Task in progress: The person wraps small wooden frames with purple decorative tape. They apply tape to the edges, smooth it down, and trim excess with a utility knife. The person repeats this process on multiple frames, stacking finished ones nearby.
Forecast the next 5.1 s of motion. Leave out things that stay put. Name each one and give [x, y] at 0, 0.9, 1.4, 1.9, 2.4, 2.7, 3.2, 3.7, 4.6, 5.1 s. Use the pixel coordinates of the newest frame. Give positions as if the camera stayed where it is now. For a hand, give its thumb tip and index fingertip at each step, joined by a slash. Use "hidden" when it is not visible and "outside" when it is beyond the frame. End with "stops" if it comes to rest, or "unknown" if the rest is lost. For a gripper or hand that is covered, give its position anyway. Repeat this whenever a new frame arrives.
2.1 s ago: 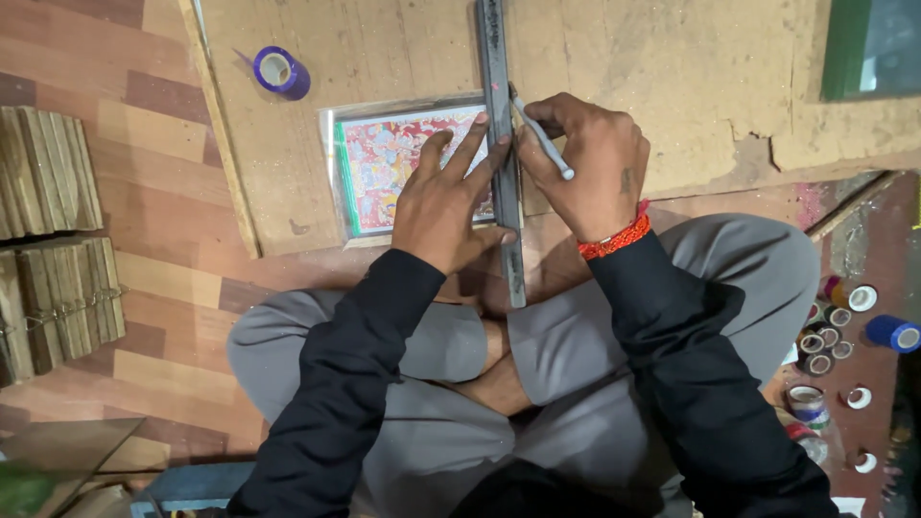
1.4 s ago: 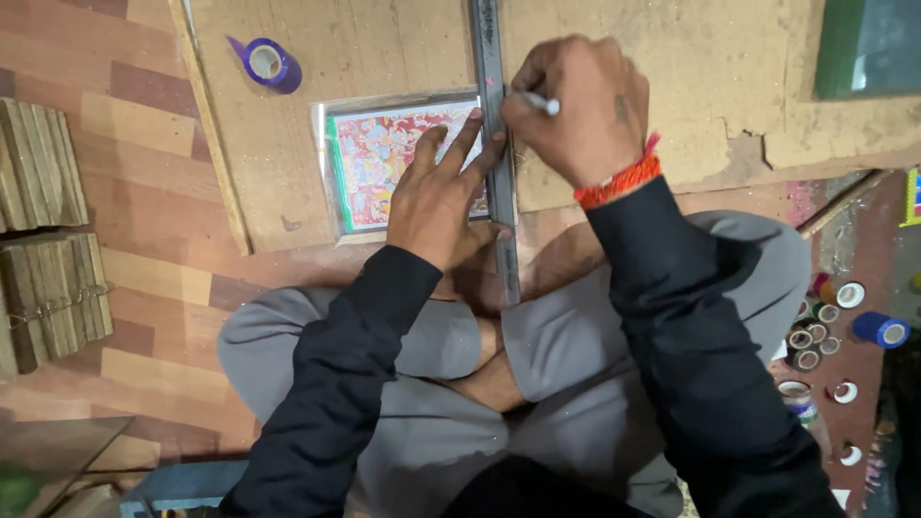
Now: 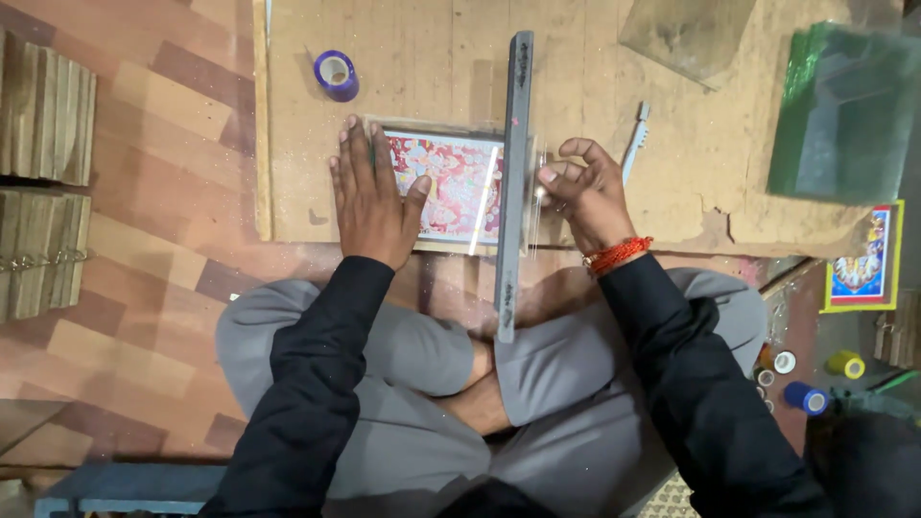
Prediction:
small wooden picture frame with red print: [443, 187] [443, 187] [448, 186] [454, 166] [459, 167] stops
purple dotted tape roll: [335, 75] [335, 75] [335, 75] [335, 75] [335, 75] [335, 75] [352, 88] [489, 278] [525, 280] [528, 282]
long dark grey straightedge: [512, 184] [512, 184] [550, 179] [678, 130] stops
thin clear glass strip: [535, 194] [538, 132] hidden hidden hidden hidden hidden hidden hidden hidden
left hand: [425, 179]/[372, 125] [425, 174]/[374, 117] [398, 252]/[380, 195] [384, 222]/[380, 163] [385, 218]/[382, 169] [382, 213]/[379, 172] [367, 119]/[358, 71] [459, 265]/[452, 260] [346, 195]/[342, 204] [348, 194]/[342, 208]
right hand: [544, 172]/[560, 151] [552, 127]/[548, 86] [547, 280]/[549, 242] [503, 274]/[511, 231] [504, 261]/[500, 246] [508, 264]/[499, 245] [513, 263]/[525, 225] [490, 300]/[500, 275] [534, 310]/[515, 267] [538, 308]/[510, 265]

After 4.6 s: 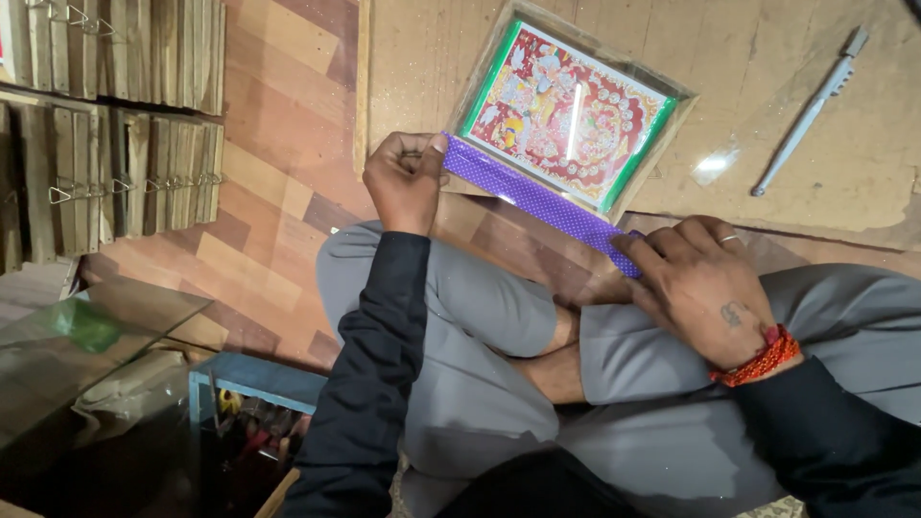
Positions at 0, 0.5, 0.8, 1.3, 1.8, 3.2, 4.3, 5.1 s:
small wooden picture frame with red print: [573, 114] [573, 114] [573, 114] [573, 114] [573, 114] [562, 151] [565, 148] [567, 163]
left hand: [441, 137]/[436, 147] [443, 136]/[435, 151] [446, 134]/[436, 150] [447, 136]/[433, 152] [608, 332]/[609, 231] [472, 205]/[466, 179] [436, 199]/[463, 172] [453, 231]/[482, 197]
right hand: [635, 288]/[619, 237] [640, 287]/[614, 234] [639, 288]/[615, 232] [629, 242]/[618, 212] [631, 226]/[603, 191] [610, 241]/[608, 207] [462, 194]/[432, 116] [557, 243]/[551, 215]

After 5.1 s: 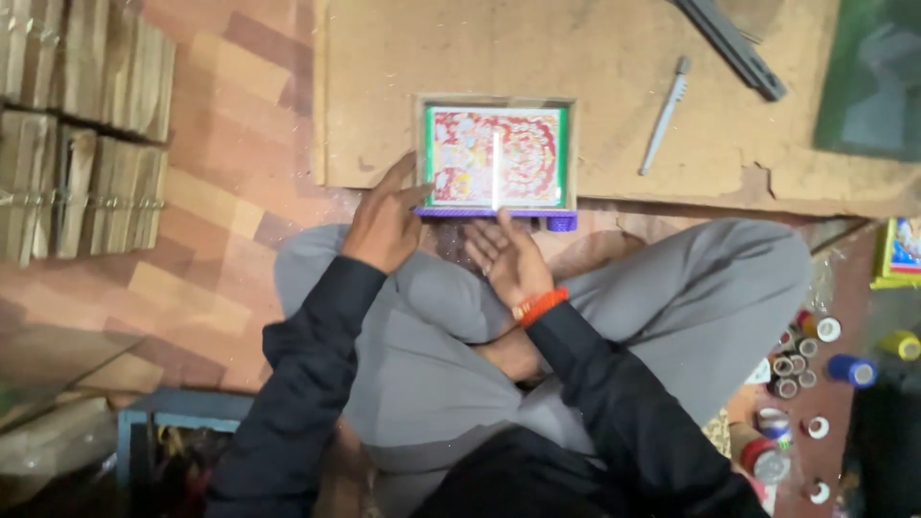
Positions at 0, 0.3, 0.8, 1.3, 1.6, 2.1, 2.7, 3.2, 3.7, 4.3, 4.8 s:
small wooden picture frame with red print: [495, 155] [514, 166] [574, 256] [552, 292] [551, 301] [599, 313] [604, 320] [575, 290] [562, 299] [575, 304] [553, 297]
purple dotted tape roll: [561, 222] [561, 222] [607, 144] [463, 215] [427, 237] [459, 241] [457, 239] [424, 220] [421, 237] [422, 241] [525, 213]
left hand: [405, 216]/[428, 184] [430, 225]/[433, 196] outside/[636, 446] [503, 240]/[477, 217] [439, 275]/[435, 207] [545, 303]/[451, 201] [541, 299]/[446, 200] [494, 266]/[424, 194] [458, 255]/[447, 223] [459, 258]/[448, 223] [554, 308]/[541, 213]
right hand: [496, 213]/[488, 198] [517, 200]/[526, 182] [622, 268]/[635, 251] [587, 320]/[599, 288] [595, 326]/[608, 298] [599, 341]/[620, 288] [577, 317]/[570, 269] [677, 333]/[697, 319] [684, 365]/[728, 322] [696, 356]/[817, 401] [552, 314]/[563, 288]

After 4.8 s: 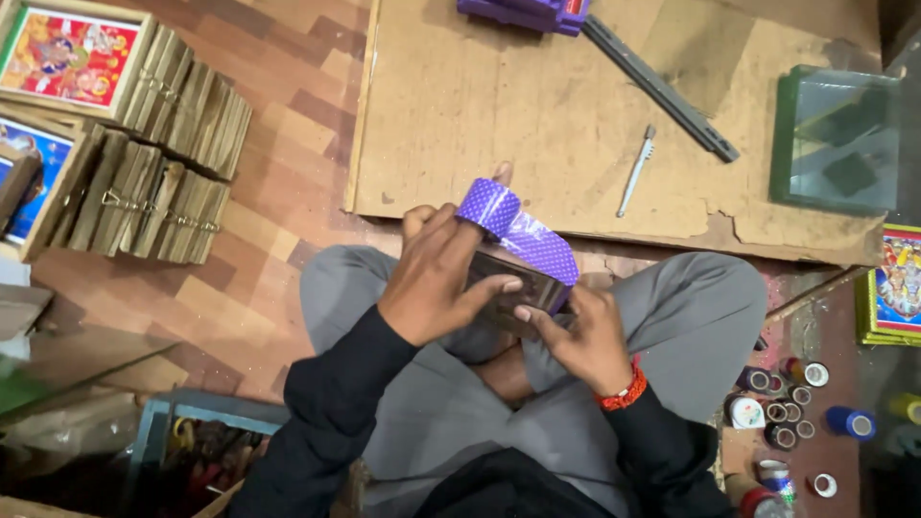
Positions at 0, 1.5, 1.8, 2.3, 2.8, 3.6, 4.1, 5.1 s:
small wooden picture frame with red print: [515, 281] [515, 283] [520, 283] [513, 285] [514, 289] [499, 301] [512, 307] [473, 190]
purple dotted tape roll: [489, 206] [434, 200] [442, 198] [444, 198] [436, 199] [411, 228] [413, 232] [377, 168]
slim silver cutter: [636, 171] [636, 171] [636, 171] [636, 171] [636, 171] [636, 171] [636, 171] [551, 126]
left hand: [511, 283]/[499, 203] [480, 220]/[437, 165] [485, 219]/[442, 164] [487, 215]/[449, 158] [490, 236]/[442, 162] [463, 238]/[417, 188] [470, 253]/[419, 199] [437, 178]/[366, 131]
right hand: [523, 312]/[534, 290] [545, 319]/[555, 303] [627, 262]/[612, 254] [565, 289]/[552, 226] [534, 261]/[542, 262] [556, 313]/[523, 276] [618, 241]/[626, 221] [570, 161]/[579, 113]

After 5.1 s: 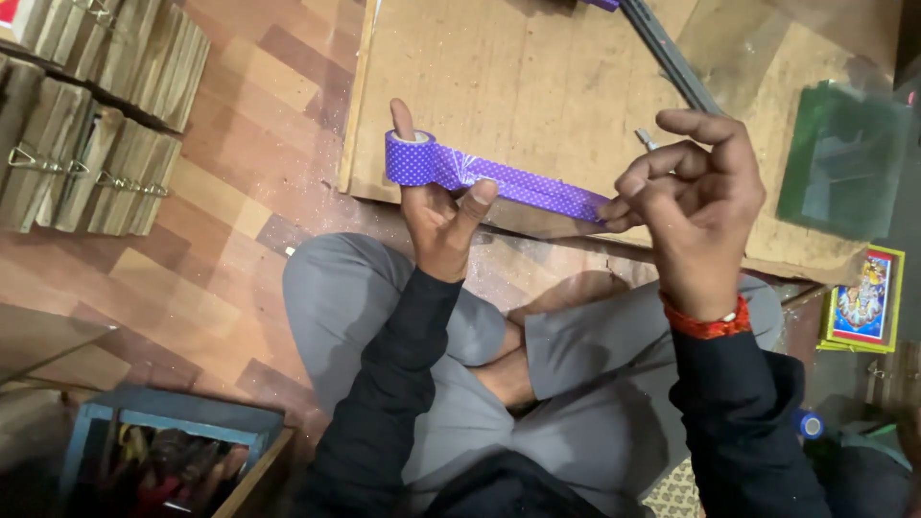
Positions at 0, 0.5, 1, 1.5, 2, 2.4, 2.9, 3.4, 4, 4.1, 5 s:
small wooden picture frame with red print: [525, 197] [518, 198] [516, 198] [513, 198] [529, 192] [527, 186] [531, 206] [512, 235] [495, 233] [491, 231] [517, 223]
purple dotted tape roll: [412, 158] [411, 162] [410, 161] [411, 164] [409, 158] [410, 153] [408, 162] [397, 197] [411, 206] [408, 206] [419, 183]
slim silver cutter: [649, 142] [668, 174] stops
left hand: [490, 182]/[396, 107] [487, 187]/[399, 111] [488, 190]/[402, 113] [488, 194]/[402, 117] [486, 177]/[396, 109] [489, 175]/[398, 107] [485, 188]/[396, 116] [473, 226]/[379, 154] [486, 229]/[399, 161] [485, 234]/[399, 165] [499, 217]/[415, 137]
right hand: [652, 181]/[673, 126] [612, 178]/[649, 124] [612, 171]/[671, 109] [598, 163]/[667, 94] [653, 169]/[660, 143] [558, 213]/[564, 179] [590, 236]/[594, 204] [575, 275]/[561, 234] [526, 248]/[519, 217] [516, 249]/[505, 213] [539, 242]/[560, 210]

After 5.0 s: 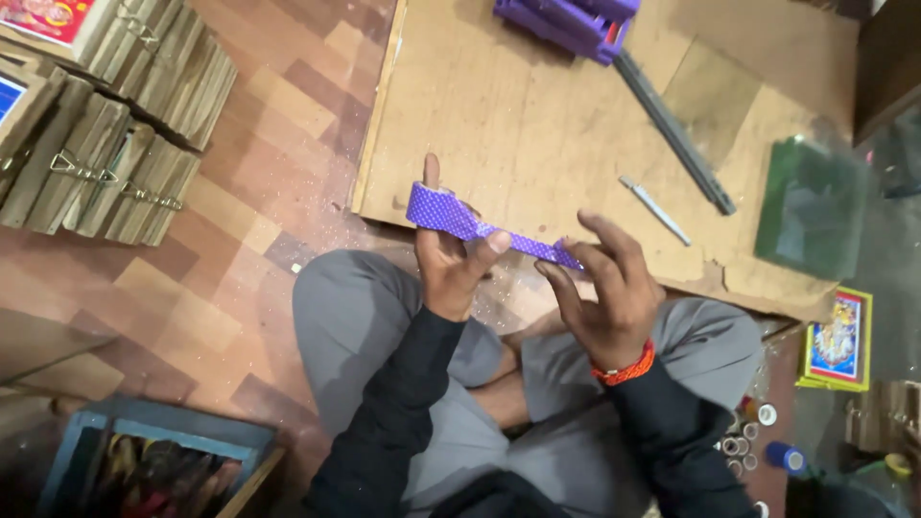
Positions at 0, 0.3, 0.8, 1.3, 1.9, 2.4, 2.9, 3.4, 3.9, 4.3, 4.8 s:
small wooden picture frame with red print: [521, 248] [526, 311] [501, 341] [495, 349] [481, 363] [482, 364] [485, 361] [484, 361] [484, 359] [484, 356] [526, 363]
purple dotted tape roll: [432, 207] [422, 289] [403, 336] [404, 344] [390, 359] [387, 359] [392, 354] [394, 351] [394, 346] [388, 340] [466, 321]
left hand: [505, 241]/[430, 166] [521, 320]/[412, 236] [506, 361]/[395, 280] [503, 377]/[398, 290] [489, 404]/[382, 307] [484, 409]/[383, 308] [486, 401]/[388, 301] [489, 404]/[396, 301] [489, 398]/[393, 295] [483, 393]/[387, 293] [558, 380]/[468, 261]
right hand: [540, 265]/[562, 236] [558, 317]/[585, 304] [541, 356]/[561, 334] [537, 378]/[561, 353] [531, 412]/[528, 373] [539, 412]/[547, 401] [548, 410]/[588, 368] [551, 386]/[601, 370] [536, 379]/[567, 311] [534, 401]/[549, 365] [551, 395]/[562, 333]

